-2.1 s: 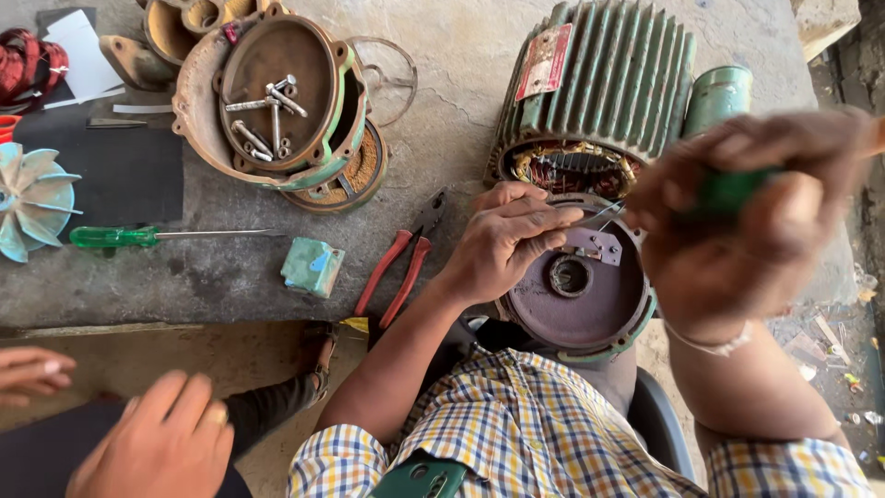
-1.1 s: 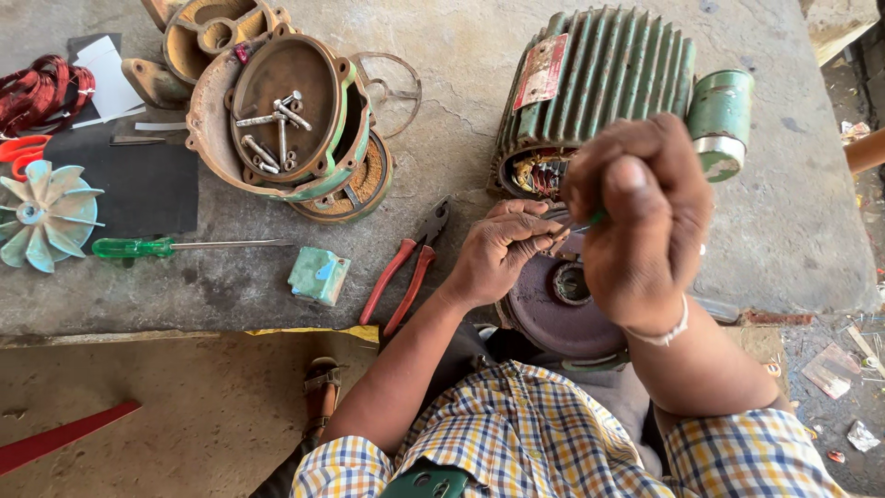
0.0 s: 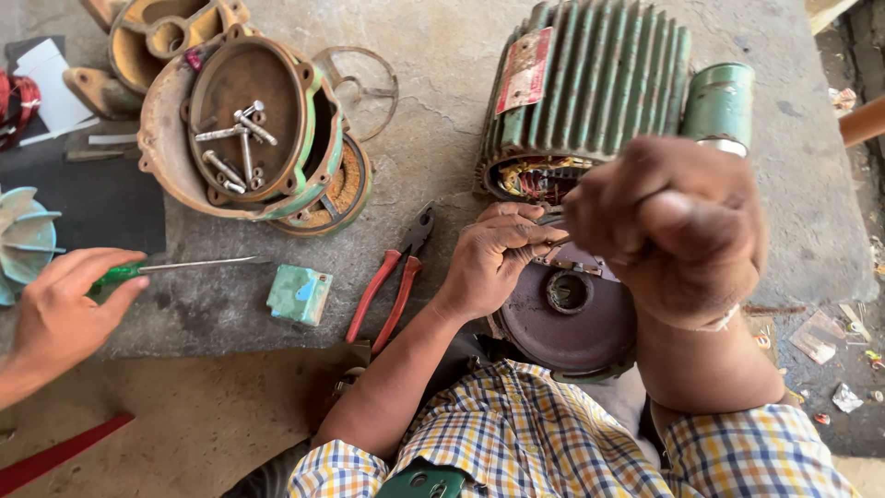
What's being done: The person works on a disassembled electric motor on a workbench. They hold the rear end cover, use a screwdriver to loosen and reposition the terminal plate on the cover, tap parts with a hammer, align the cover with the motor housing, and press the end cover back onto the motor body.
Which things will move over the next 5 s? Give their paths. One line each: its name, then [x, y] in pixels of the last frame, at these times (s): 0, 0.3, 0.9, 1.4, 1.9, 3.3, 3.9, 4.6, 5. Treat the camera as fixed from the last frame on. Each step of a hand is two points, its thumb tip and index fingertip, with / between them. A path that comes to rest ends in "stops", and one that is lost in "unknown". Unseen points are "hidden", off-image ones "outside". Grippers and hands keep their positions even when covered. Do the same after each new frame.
large green-handled screwdriver: [633, 265] [636, 254] [695, 288] [706, 262] [669, 285] [829, 357] [811, 340] [827, 353] [832, 357]
round motor end cover with purple interior: [568, 296] [576, 309] [600, 330] [591, 330] [590, 338] [607, 335] [609, 335] [604, 332] [602, 331]
brown terminal plate with wires: [575, 257] [593, 272] [616, 293] [608, 294] hidden hidden hidden hidden hidden
left hand: [547, 255]/[565, 240] [568, 267]/[582, 233] [622, 289]/[602, 262] [615, 281]/[592, 250] [597, 293]/[594, 256] [673, 352]/[684, 317] [693, 322]/[685, 300] [683, 321]/[688, 300] [681, 320]/[694, 299]
right hand: [674, 181]/[641, 218] [741, 163]/[668, 213] [710, 305]/[729, 166] [642, 258]/[773, 136] [611, 271]/[732, 186] [852, 331]/outside [825, 313]/outside [841, 338]/outside [835, 351]/outside

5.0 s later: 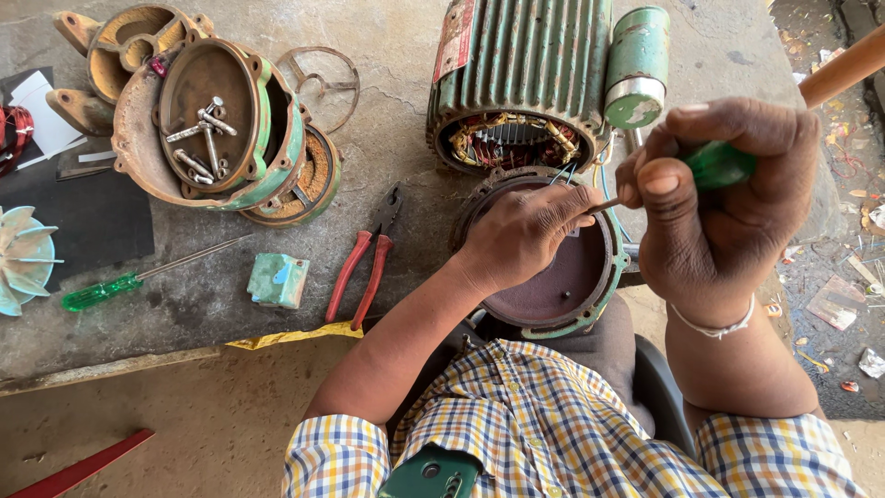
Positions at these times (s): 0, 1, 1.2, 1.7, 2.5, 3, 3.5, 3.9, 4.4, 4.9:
large green-handled screwdriver: [657, 185] [652, 192] [644, 184] [652, 184] [618, 207] [632, 183] [626, 166] [664, 157] [618, 173] [655, 170]
brown terminal plate with wires: hidden [533, 212] [533, 212] [533, 212] [537, 217] [543, 216] [549, 214] stops
left hand: [594, 223]/[600, 198] [501, 191]/[478, 166] [494, 192]/[472, 170] [484, 175]/[467, 157] [523, 205]/[524, 171] [606, 220]/[602, 199] [593, 214]/[576, 199] [322, 248]/[369, 233] [45, 451]/[57, 358] [63, 440]/[64, 365]
right hand: [649, 173]/[700, 143] [762, 152]/[685, 163] [753, 133]/[685, 155] [721, 149]/[681, 184] [700, 193]/[684, 148] [693, 214]/[716, 115] [581, 211]/[608, 168] [641, 195]/[633, 192] [598, 202]/[584, 206] unknown

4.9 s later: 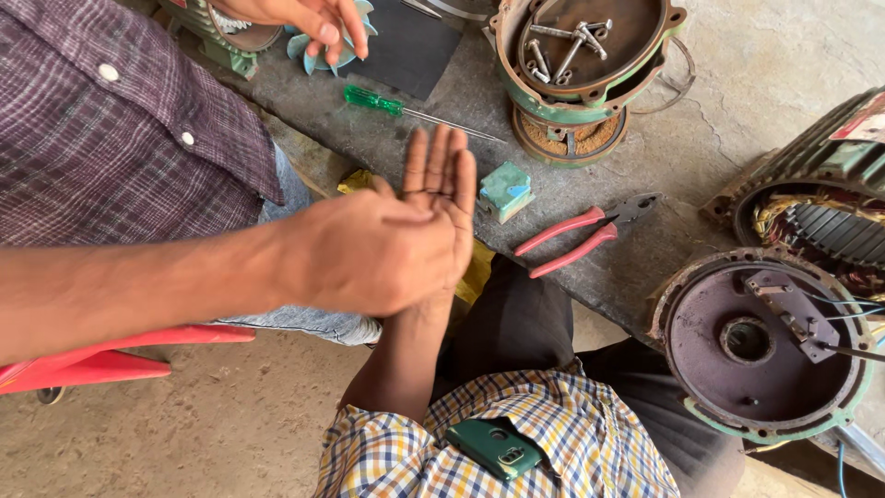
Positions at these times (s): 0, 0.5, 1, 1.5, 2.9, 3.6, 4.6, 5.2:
round motor end cover with purple interior: [758, 343] [758, 343] [756, 366] [715, 417] [723, 483] outside [717, 349] [732, 341]
brown terminal plate with wires: [794, 313] [794, 313] [794, 313] [794, 313] [794, 313] [809, 324] [819, 301] outside
small metal washer: hidden hidden [864, 386] [752, 393] [749, 467] [849, 454] [755, 358] [757, 322]
left hand: [359, 182]/[407, 136] [614, 179]/[639, 208] [800, 259]/[788, 279] [764, 356]/[785, 345] [693, 413]/[663, 416] [784, 285]/[771, 281] [821, 254]/[807, 266] [604, 141]/[636, 234]

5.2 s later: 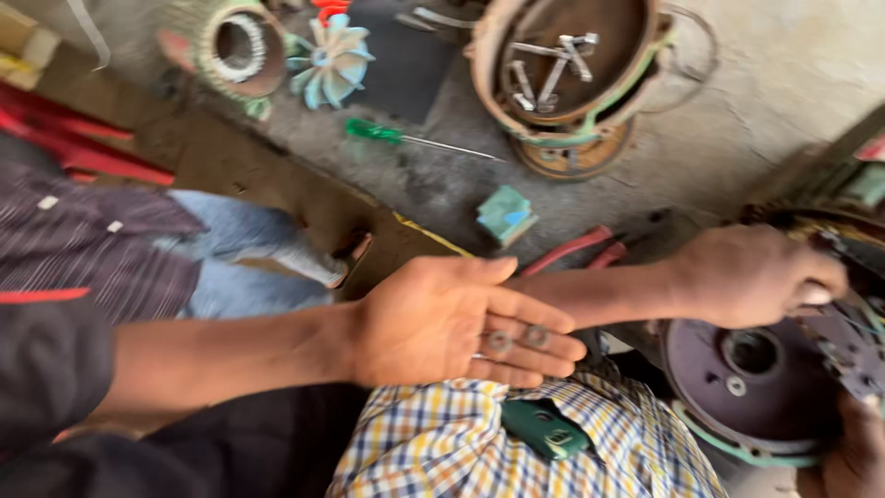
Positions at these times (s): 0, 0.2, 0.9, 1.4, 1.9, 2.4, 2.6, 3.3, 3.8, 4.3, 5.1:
round motor end cover with purple interior: [763, 360] [763, 350] [746, 359] [750, 359] [772, 356] [754, 358] [757, 357] [752, 347] [755, 335] [754, 336] [753, 345]
brown terminal plate with wires: [838, 346] [839, 335] [820, 341] [831, 337] [831, 337] [831, 337] [831, 337] [831, 337] [832, 347] [826, 350] [811, 360]
left hand: [520, 252]/[575, 324] [510, 225]/[569, 312] [835, 297]/[837, 295] [769, 243]/[753, 241] [579, 209]/[580, 209] [564, 204]/[582, 195] [602, 230]/[601, 222] [739, 280]/[746, 237] [736, 262]/[741, 219] [739, 270]/[748, 223] [753, 290]/[774, 236]
right hand: [841, 395]/[852, 372] [842, 397]/[860, 377] [836, 424]/outside [839, 405]/outside [847, 392]/outside [841, 398]/outside [848, 394]/outside [813, 397]/[881, 369] [824, 392]/outside [831, 410]/outside [837, 411]/outside

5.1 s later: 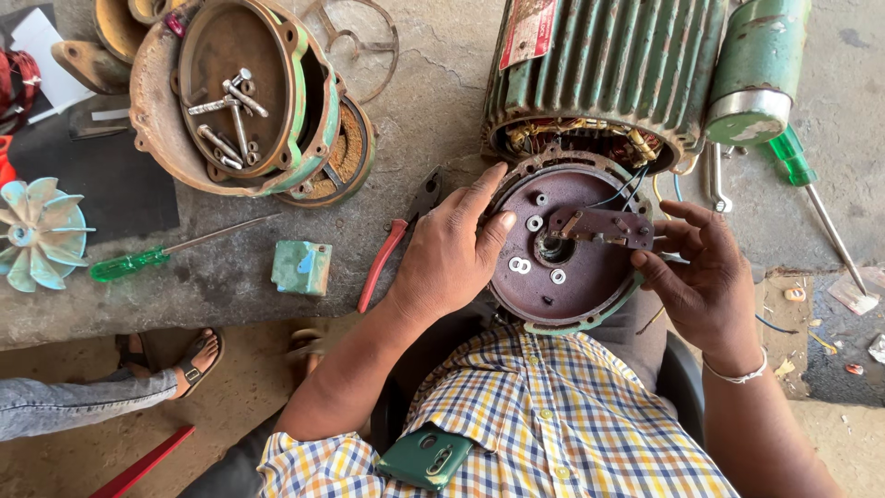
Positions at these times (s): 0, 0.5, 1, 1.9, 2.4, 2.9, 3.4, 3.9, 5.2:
small metal washer: [559, 275] [559, 275] hidden hidden hidden [593, 306] [608, 299] [625, 292] hidden
small metal washer: [524, 266] [524, 266] hidden hidden hidden hidden hidden hidden [545, 209]
left hand: [514, 214]/[500, 159] [526, 239]/[509, 201] [525, 278]/[516, 274] [527, 275]/[525, 269] [578, 296]/[578, 285] [571, 305]/[580, 291] [546, 252]/[561, 235] [537, 233]/[557, 219] [546, 228]/[557, 206]
right hand: [638, 258]/[663, 206] [647, 267]/[678, 225] [591, 318]/[556, 285] [602, 299]/[606, 292] [595, 300]/[601, 292] [586, 308]/[598, 301] [610, 294]/[623, 298] [612, 288]/[626, 290] [611, 281]/[626, 279]

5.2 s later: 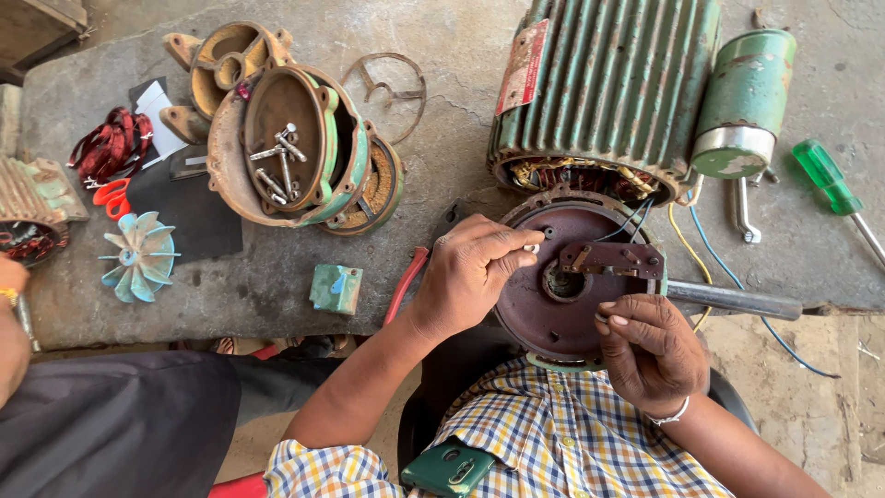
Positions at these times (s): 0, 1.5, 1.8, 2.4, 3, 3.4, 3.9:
brown terminal plate with wires: [611, 260] [611, 260] [611, 260] [611, 260] [611, 262] [591, 249] [592, 244]
left hand: [535, 265]/[543, 244] [534, 245]/[539, 223] [537, 246]/[542, 224] [545, 253]/[555, 225] [588, 286]/[569, 238] [585, 274]/[578, 219] [574, 255]/[569, 213]
right hand: [605, 319]/[616, 317] [594, 309]/[600, 302] [593, 308]/[599, 299] [596, 310]/[601, 302] [616, 324]/[620, 321] [620, 321]/[634, 318] [648, 307]/[666, 303]

